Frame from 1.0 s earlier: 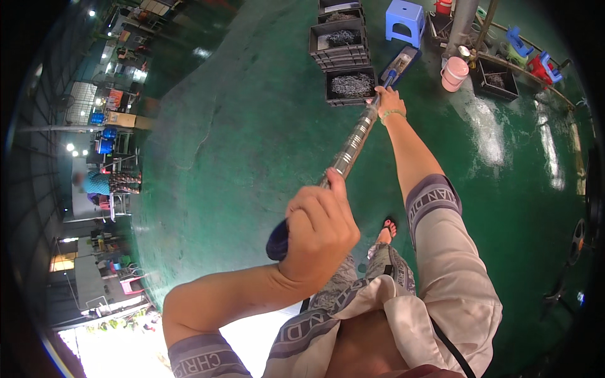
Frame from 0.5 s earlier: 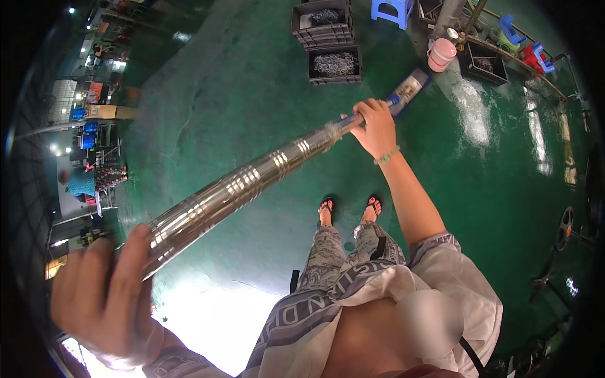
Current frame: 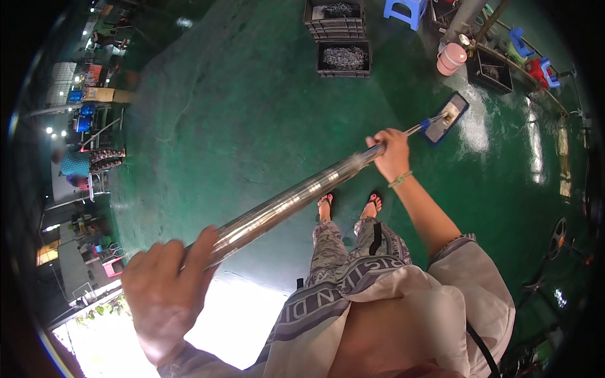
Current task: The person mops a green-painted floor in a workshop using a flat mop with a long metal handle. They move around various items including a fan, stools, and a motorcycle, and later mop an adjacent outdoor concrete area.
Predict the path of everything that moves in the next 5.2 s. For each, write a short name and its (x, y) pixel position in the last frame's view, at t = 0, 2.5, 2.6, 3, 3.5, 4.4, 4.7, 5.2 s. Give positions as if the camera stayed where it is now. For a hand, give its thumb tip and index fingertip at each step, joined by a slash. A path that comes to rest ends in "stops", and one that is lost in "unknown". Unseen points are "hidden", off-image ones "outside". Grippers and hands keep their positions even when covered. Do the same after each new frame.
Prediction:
flat mop with long metal handle and blue head: (370, 154) (318, 350) (323, 357) (292, 360) (289, 370) outside outside outside
right hand: (364, 141)/(373, 141) (316, 351)/(318, 356) (319, 359)/(320, 364) (286, 332)/(292, 339) (226, 295)/(223, 292) (213, 319)/(212, 314) (201, 315)/(200, 312) (212, 346)/(211, 344)

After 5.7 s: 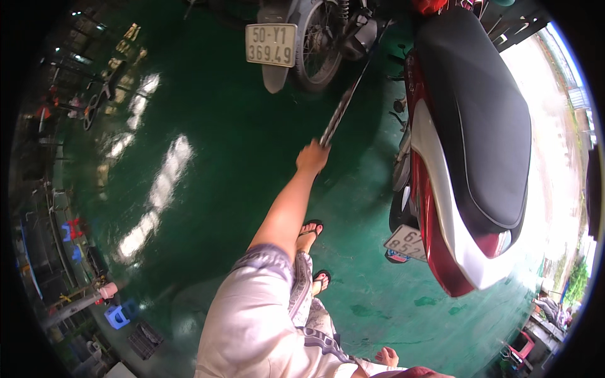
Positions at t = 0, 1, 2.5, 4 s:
flat mop with long metal handle and blue head: (351, 90) (351, 198) (325, 196) (324, 200)
left hand: (328, 148)/(315, 146) (322, 288)/(311, 277) (250, 272)/(263, 275) (261, 299)/(258, 291)
right hand: (383, 348)/(383, 347) (331, 252)/(329, 252) (279, 248)/(284, 248) (275, 250)/(276, 255)

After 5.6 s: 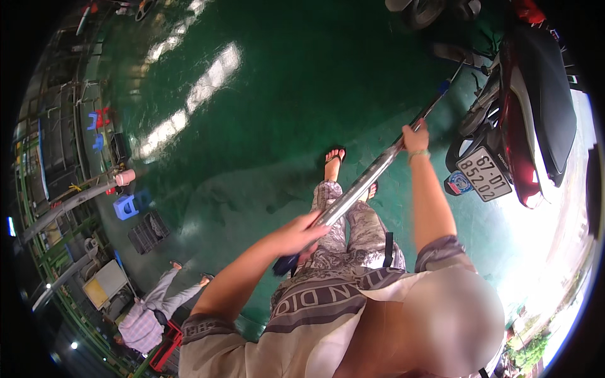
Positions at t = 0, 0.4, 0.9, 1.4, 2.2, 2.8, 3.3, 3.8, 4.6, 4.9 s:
flat mop with long metal handle and blue head: (395, 148) (356, 185) (313, 228) (315, 155) (290, 190) (334, 329) (439, 293) (509, 251) (513, 298) (508, 306)
left hand: (327, 229)/(330, 225) (284, 257)/(284, 249) (216, 326)/(215, 303) (264, 268)/(256, 245) (159, 269)/(159, 241) outside outside (488, 358)/(494, 351) outside (498, 374)/(494, 376)
right hand: (403, 127)/(420, 120) (370, 161)/(396, 153) (323, 196)/(348, 176) (317, 124)/(330, 108) (313, 165)/(320, 158) (338, 274)/(346, 273) (430, 251)/(431, 247) (488, 220)/(489, 214) (495, 268)/(497, 265) (498, 278)/(498, 276)

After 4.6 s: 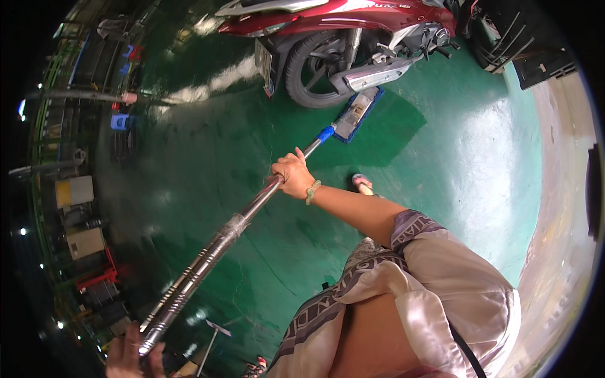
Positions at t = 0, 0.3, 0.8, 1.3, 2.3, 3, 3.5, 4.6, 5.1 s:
flat mop with long metal handle and blue head: (255, 206) (297, 258) (435, 167) (478, 153) (499, 270) (506, 138) (518, 194) (539, 261) (529, 244)
left hand: (161, 344)/(135, 323) outside/(225, 370) (421, 270)/(410, 268) (475, 217)/(468, 211) (512, 339)/(504, 336) (516, 197)/(510, 184) (514, 255)/(516, 242) (532, 321)/(535, 326) (521, 330)/(527, 325)
right hand: (275, 178)/(281, 177) (314, 223)/(313, 220) (433, 149)/(425, 140) (477, 154)/(469, 137) (487, 271)/(485, 267) (495, 132)/(491, 127) (505, 186)/(504, 178) (517, 245)/(514, 238) (513, 245)/(512, 241)

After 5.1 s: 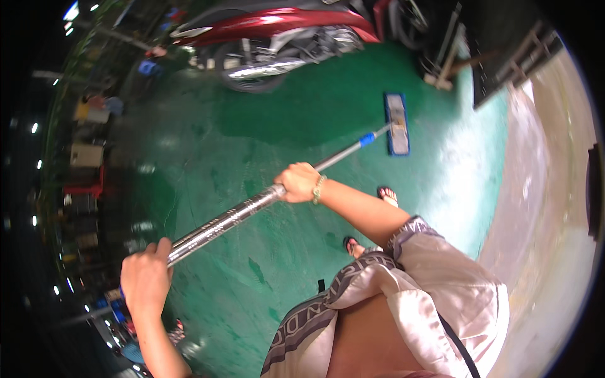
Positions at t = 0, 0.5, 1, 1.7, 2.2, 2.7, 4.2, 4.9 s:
flat mop with long metal handle and blue head: (280, 190) (329, 192) (289, 186) (169, 251) (292, 289) (325, 265) (126, 234) (106, 187)
left hand: (167, 269)/(163, 258) (227, 236)/(225, 226) (178, 228)/(183, 213) (79, 321)/(73, 302) (170, 337)/(173, 332) (242, 297)/(241, 293) (96, 287)/(92, 280) (82, 221)/(81, 215)
right hand: (282, 199)/(284, 195) (336, 191)/(338, 186) (293, 189)/(294, 177) (179, 247)/(181, 244) (319, 258)/(322, 255) (346, 247)/(345, 239) (144, 230)/(148, 228) (125, 183)/(125, 176)

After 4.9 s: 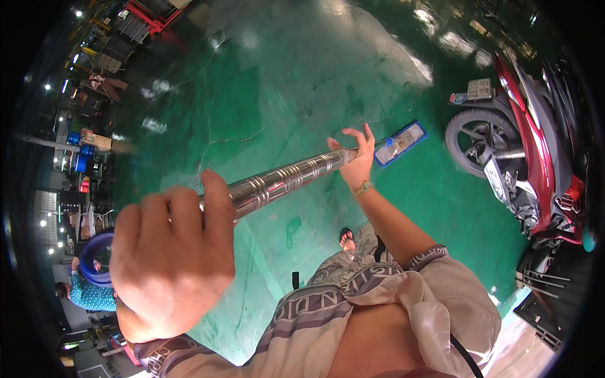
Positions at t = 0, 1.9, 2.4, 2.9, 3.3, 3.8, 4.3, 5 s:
flat mop with long metal handle and blue head: (348, 155) (280, 112) (377, 264) (338, 191) (218, 99) (234, 175) (336, 303) (229, 211)
right hand: (328, 144)/(343, 136) (288, 146)/(297, 145) (374, 262)/(383, 264) (332, 184)/(355, 181) (225, 105)/(235, 99) (246, 186)/(253, 185) (340, 292)/(346, 293) (247, 199)/(254, 199)

